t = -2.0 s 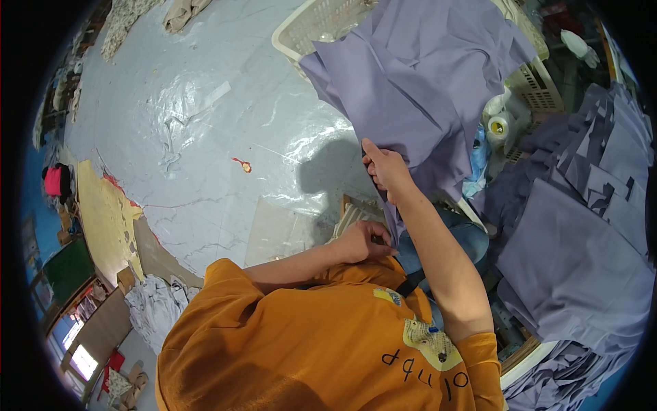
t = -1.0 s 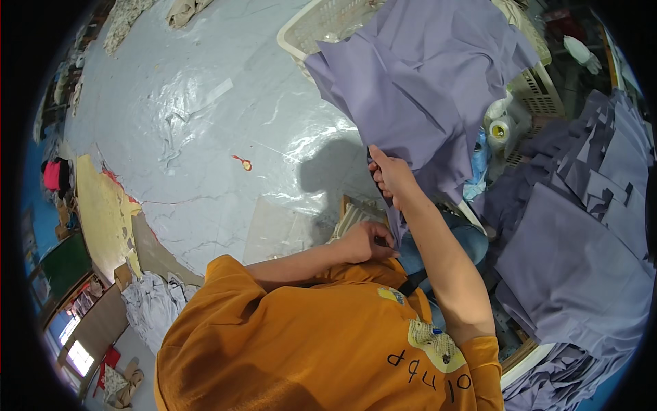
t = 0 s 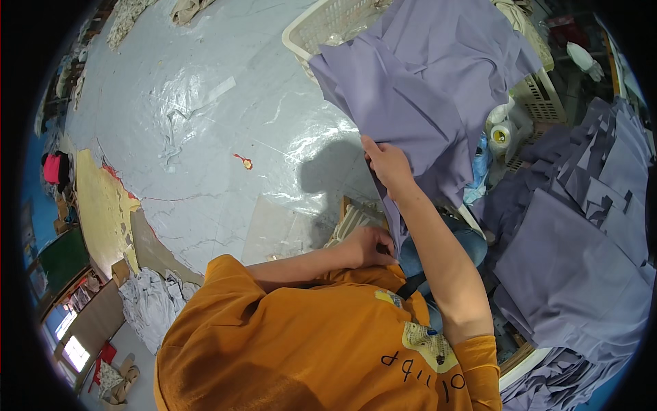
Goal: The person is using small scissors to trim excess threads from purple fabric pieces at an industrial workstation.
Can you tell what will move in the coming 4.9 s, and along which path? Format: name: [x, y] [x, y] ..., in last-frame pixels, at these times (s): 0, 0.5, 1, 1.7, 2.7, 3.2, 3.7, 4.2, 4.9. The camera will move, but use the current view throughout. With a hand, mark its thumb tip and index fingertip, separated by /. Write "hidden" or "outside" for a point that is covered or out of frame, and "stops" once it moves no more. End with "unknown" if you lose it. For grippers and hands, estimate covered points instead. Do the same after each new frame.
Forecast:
purple fabric piece: [421, 95] [422, 95] [422, 94] [429, 97] [440, 103] [426, 97] [415, 95] stops
small scissors: [370, 153] [368, 148] [367, 144] [410, 209] [410, 209] [381, 187] [384, 182] hidden hidden
left hand: [394, 262]/[387, 256] [394, 264]/[388, 256] [391, 260]/[384, 252] [396, 263]/[393, 256] [388, 169]/[381, 163] [393, 194]/[387, 185] [392, 200]/[383, 185] [395, 203]/[387, 190] [397, 203]/[386, 193]
right hand: [364, 138]/[368, 158] [363, 136]/[365, 157] [371, 131]/[371, 153] [391, 222]/[414, 209] [404, 217]/[405, 213] [389, 182]/[391, 189] [390, 176]/[392, 189] [386, 165]/[390, 180] [383, 163]/[388, 177]

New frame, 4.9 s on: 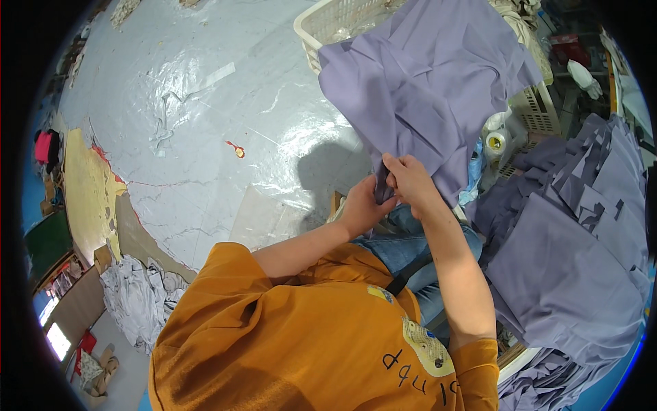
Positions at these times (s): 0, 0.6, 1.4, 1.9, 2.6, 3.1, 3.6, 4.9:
left hand: [397, 198]/[385, 187] [397, 202]/[386, 191] [399, 209]/[388, 195] [401, 212]/[389, 200] [402, 219]/[395, 207] [404, 225]/[398, 215] [402, 230]/[400, 220] [400, 247]/[405, 236]
right hand: [386, 156]/[389, 170] [386, 153]/[389, 169] [384, 149]/[389, 168] [383, 145]/[389, 164] [378, 142]/[386, 161] [374, 143]/[383, 158] [367, 148]/[378, 159] [359, 149]/[369, 162]

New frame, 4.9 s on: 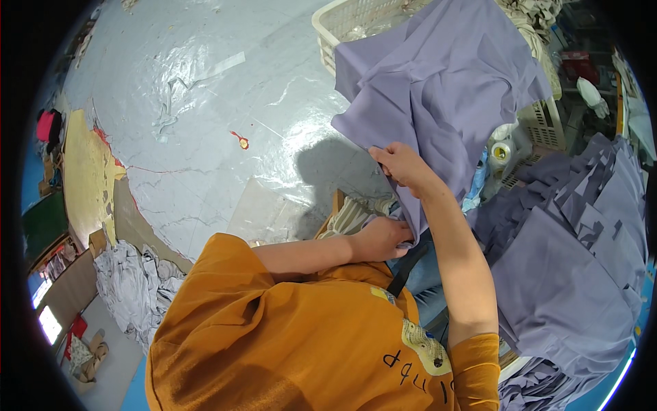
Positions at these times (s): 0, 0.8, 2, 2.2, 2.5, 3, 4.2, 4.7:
purple fabric piece: [437, 95] [437, 96] [461, 67] [467, 73] [479, 97] [518, 154] [523, 182] [519, 182]
small scissors: hidden hidden [422, 158] [445, 178] [468, 236] [482, 269] [488, 282] [493, 280]
left hand: [403, 250]/[409, 240] [404, 258]/[410, 248] [407, 162]/[403, 145] [415, 184]/[416, 167] [438, 231]/[449, 217] [454, 256]/[468, 254] [451, 274]/[463, 274] [446, 277]/[460, 276]
right hand: [371, 150]/[379, 163] [366, 152]/[376, 165] [434, 141]/[425, 155] [455, 170]/[444, 183] [486, 229]/[467, 234] [497, 269]/[478, 272] [503, 282]/[486, 280] [505, 281]/[489, 279]

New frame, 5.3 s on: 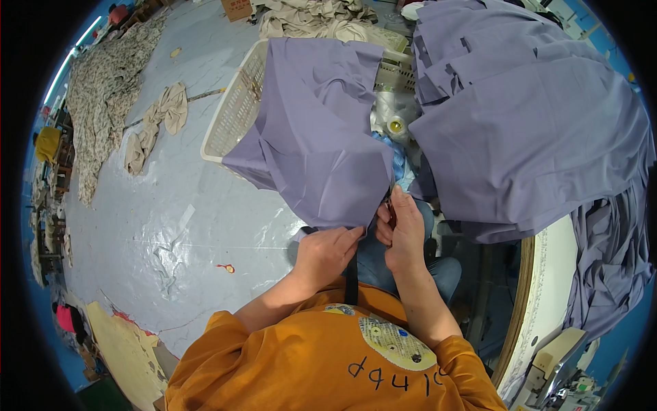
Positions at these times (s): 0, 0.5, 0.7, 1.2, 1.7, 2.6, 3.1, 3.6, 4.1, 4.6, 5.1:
purple fabric piece: [319, 130] [317, 131] [317, 131] [317, 130] [316, 132] [310, 116] [311, 117] [311, 118] [312, 119] [317, 123] [324, 129]
small scissors: [390, 203] [383, 203] [381, 201] [380, 201] [377, 203] [394, 197] [395, 194] [395, 195] [391, 193] [426, 197] [427, 228]
left hand: [354, 242]/[360, 229] [351, 244]/[365, 224] [349, 243]/[364, 225] [347, 243]/[366, 226] [347, 247]/[364, 232] [378, 187]/[370, 177] [382, 189]/[381, 177] [377, 197]/[380, 183] [375, 208]/[372, 190] [309, 155]/[309, 151] [215, 211]/[214, 211]
right hand: [400, 187]/[393, 203] [390, 186]/[384, 202] [389, 183]/[383, 200] [385, 185]/[382, 200] [379, 184]/[378, 199] [405, 187]/[390, 207] [408, 186]/[399, 209] [408, 188]/[392, 204] [402, 189]/[396, 209] [439, 191]/[424, 212] [438, 220]/[422, 236]

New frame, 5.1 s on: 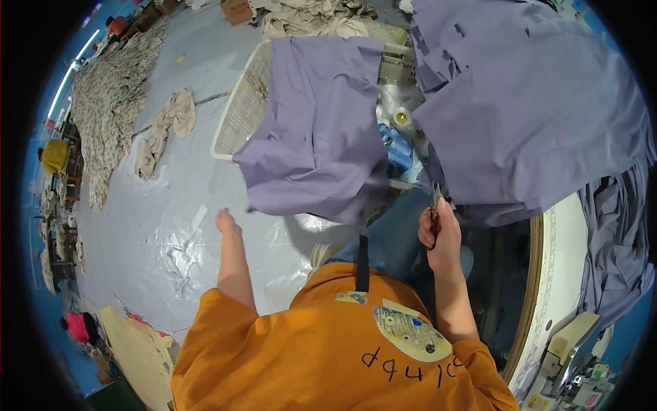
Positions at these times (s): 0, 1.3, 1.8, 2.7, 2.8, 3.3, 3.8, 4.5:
purple fabric piece: [320, 128] [320, 128] [320, 128] [320, 128] [320, 128] [320, 128] [325, 118] [325, 115]
left hand: [225, 208]/[224, 208] [325, 198]/[329, 198] [337, 203]/[339, 199] [333, 214]/[333, 207] [336, 215]/[336, 209] [361, 212]/[364, 210] [374, 194]/[374, 190] [360, 171]/[358, 169]
right hand: [445, 200]/[430, 218] outside outside outside outside outside outside outside

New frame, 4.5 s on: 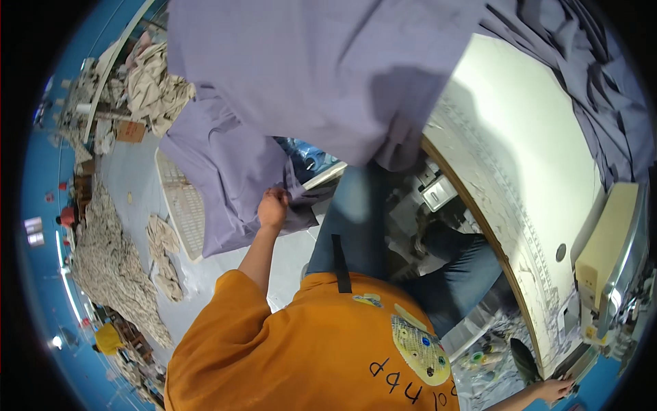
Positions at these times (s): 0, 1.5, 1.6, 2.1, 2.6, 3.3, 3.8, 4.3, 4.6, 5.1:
left hand: [284, 193]/[282, 192] [286, 191]/[283, 188] [284, 191]/[281, 189] [275, 192]/[272, 187] [268, 189]/[266, 185] [293, 209]/[292, 186] [290, 197]/[288, 194] [279, 200]/[274, 198] [243, 191]/[243, 192] [255, 200]/[242, 187]

